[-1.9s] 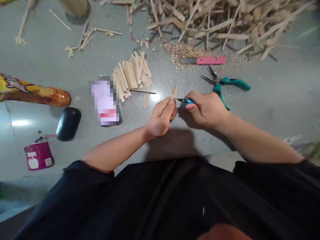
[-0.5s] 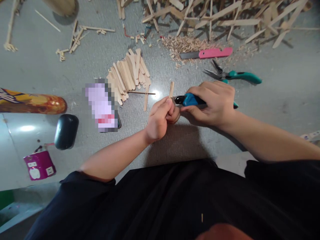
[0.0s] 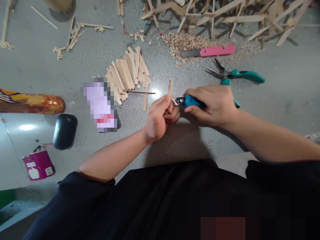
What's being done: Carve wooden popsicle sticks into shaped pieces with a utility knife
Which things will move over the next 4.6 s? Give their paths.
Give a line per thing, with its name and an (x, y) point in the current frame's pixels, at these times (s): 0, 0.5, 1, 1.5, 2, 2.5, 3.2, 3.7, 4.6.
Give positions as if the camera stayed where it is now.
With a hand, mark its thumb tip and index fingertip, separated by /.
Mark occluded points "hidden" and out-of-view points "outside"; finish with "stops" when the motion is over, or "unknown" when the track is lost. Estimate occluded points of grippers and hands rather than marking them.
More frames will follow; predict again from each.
blue utility knife: (194, 102) (195, 102) (196, 99) (198, 98) (198, 101) (198, 102) (199, 107) (198, 109) (203, 100)
wooden popsicle stick: (170, 94) (173, 96) (173, 96) (172, 95) (174, 98) (176, 100) (178, 106) (177, 108) (174, 100)
left hand: (169, 88)/(165, 111) (174, 95)/(169, 115) (174, 93)/(169, 115) (175, 95)/(171, 114) (176, 100)/(173, 118) (178, 103)/(174, 120) (178, 112)/(172, 126) (180, 115)/(174, 128) (177, 102)/(176, 113)
right hand: (182, 111)/(182, 102) (182, 111)/(183, 101) (182, 108)/(186, 93) (190, 106)/(187, 98) (190, 108)/(185, 101) (194, 110)/(185, 102) (194, 116)/(191, 109) (190, 118)/(190, 110) (189, 112)/(191, 97)

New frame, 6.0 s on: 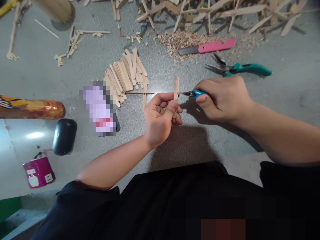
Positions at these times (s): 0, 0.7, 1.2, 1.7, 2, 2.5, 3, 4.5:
blue utility knife: (202, 95) (203, 103) (203, 101) (202, 98) (205, 96) (220, 88) (220, 86) (205, 114)
wooden popsicle stick: (176, 95) (180, 102) (179, 100) (179, 96) (181, 95) (185, 101) (187, 99) (183, 102)
left hand: (182, 96)/(175, 99) (188, 105)/(174, 110) (191, 100)/(176, 106) (190, 98)/(179, 103) (189, 97)/(181, 99) (191, 99)/(188, 104) (186, 103)/(186, 106) (179, 106)/(175, 113)
right hand: (193, 99)/(194, 98) (196, 110)/(195, 107) (194, 105)/(207, 108) (192, 101)/(204, 110) (195, 101)/(186, 95) (196, 94)/(200, 93) (198, 91)/(202, 90) (192, 106)/(192, 108)

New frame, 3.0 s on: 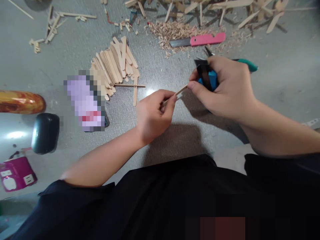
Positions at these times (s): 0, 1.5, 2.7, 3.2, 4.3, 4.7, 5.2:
blue utility knife: (209, 79) (196, 108) (195, 108) (200, 112) (203, 113) (205, 101) (202, 76)
left hand: (177, 96)/(177, 100) (170, 101)/(167, 108) (172, 99)/(170, 109) (169, 101)/(170, 108) (169, 101)/(168, 103) (172, 97)/(170, 100) (181, 99)/(175, 94)
right hand: (188, 84)/(193, 83) (183, 101)/(183, 102) (182, 106)/(182, 105) (184, 107)/(181, 106) (186, 96)/(183, 102) (186, 86)/(188, 89) (172, 85)/(181, 74)

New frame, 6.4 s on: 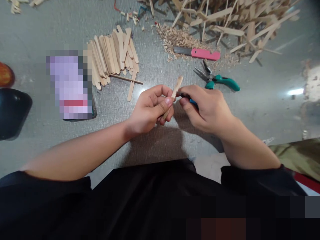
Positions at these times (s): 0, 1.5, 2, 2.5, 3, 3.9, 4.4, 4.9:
blue utility knife: (193, 102) (195, 114) (192, 110) (195, 108) (200, 105) (213, 95) (206, 100) (205, 102)
wooden popsicle stick: (173, 97) (176, 104) (175, 106) (179, 107) (180, 105) (184, 105) (180, 103) (169, 85)
left hand: (183, 99)/(170, 102) (189, 113)/(174, 115) (183, 115)/(169, 119) (187, 114)/(176, 119) (189, 112)/(177, 115) (182, 115)/(174, 115) (183, 107)/(173, 109) (169, 88)/(163, 95)
right hand: (183, 101)/(176, 99) (177, 110)/(192, 120) (174, 110)/(184, 116) (179, 110)/(190, 119) (183, 106)/(189, 114) (193, 83)/(200, 91) (180, 95)/(189, 95) (183, 88)/(184, 85)

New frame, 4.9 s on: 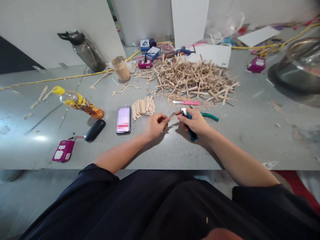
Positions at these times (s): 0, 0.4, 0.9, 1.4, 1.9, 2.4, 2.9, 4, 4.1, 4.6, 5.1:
blue utility knife: (189, 124) (190, 124) (190, 124) (189, 124) (187, 126) (185, 126) (183, 135) stops
wooden popsicle stick: (170, 117) (132, 75) hidden hidden hidden hidden hidden hidden hidden hidden hidden
wooden popsicle stick: hidden hidden hidden hidden (165, 119) (168, 136) stops
left hand: (170, 118)/(167, 122) (139, 76)/(135, 75) (145, 97)/(143, 98) (147, 106)/(147, 106) (162, 124)/(161, 127) (166, 138)/(165, 135) (168, 148)/(172, 129) (169, 147)/(172, 130) stops
right hand: (174, 117)/(177, 116) (176, 111)/(183, 113) (177, 112)/(182, 114) (176, 112)/(182, 114) (176, 119)/(178, 115) (178, 122)/(175, 117) (177, 134)/(178, 136) (176, 134)/(178, 135) (176, 135)/(178, 135) (175, 134)/(175, 130) (179, 134)/(176, 132)

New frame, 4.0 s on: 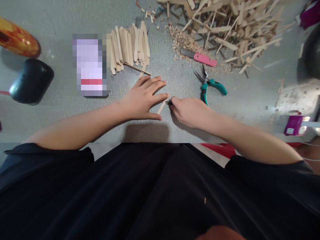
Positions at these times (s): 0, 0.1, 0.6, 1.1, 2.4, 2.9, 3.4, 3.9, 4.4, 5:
blue utility knife: (181, 109) (181, 109) (180, 107) (179, 107) (177, 110) (177, 110) (179, 111) (190, 107) (203, 112) (187, 120)
wooden popsicle stick: (162, 107) (162, 107) (162, 108) (162, 108) (162, 109) (162, 109) (161, 108) (168, 107) (166, 100) (167, 103)
left hand: (160, 120)/(167, 99) (160, 120)/(167, 99) (161, 120)/(170, 98) (161, 118)/(170, 99) (162, 124)/(169, 96) (159, 119)/(170, 97) (159, 122)/(168, 96) (162, 114)/(163, 97) (155, 131)/(169, 108) (157, 132)/(171, 112)
right hand: (171, 106)/(172, 105) (171, 107)/(172, 106) (171, 106)/(170, 99) (175, 106)/(171, 101) (172, 109)/(169, 103) (175, 110)/(170, 105) (177, 108)/(174, 105) (187, 102)/(182, 91) (177, 108)/(181, 101) (172, 111)/(167, 105)

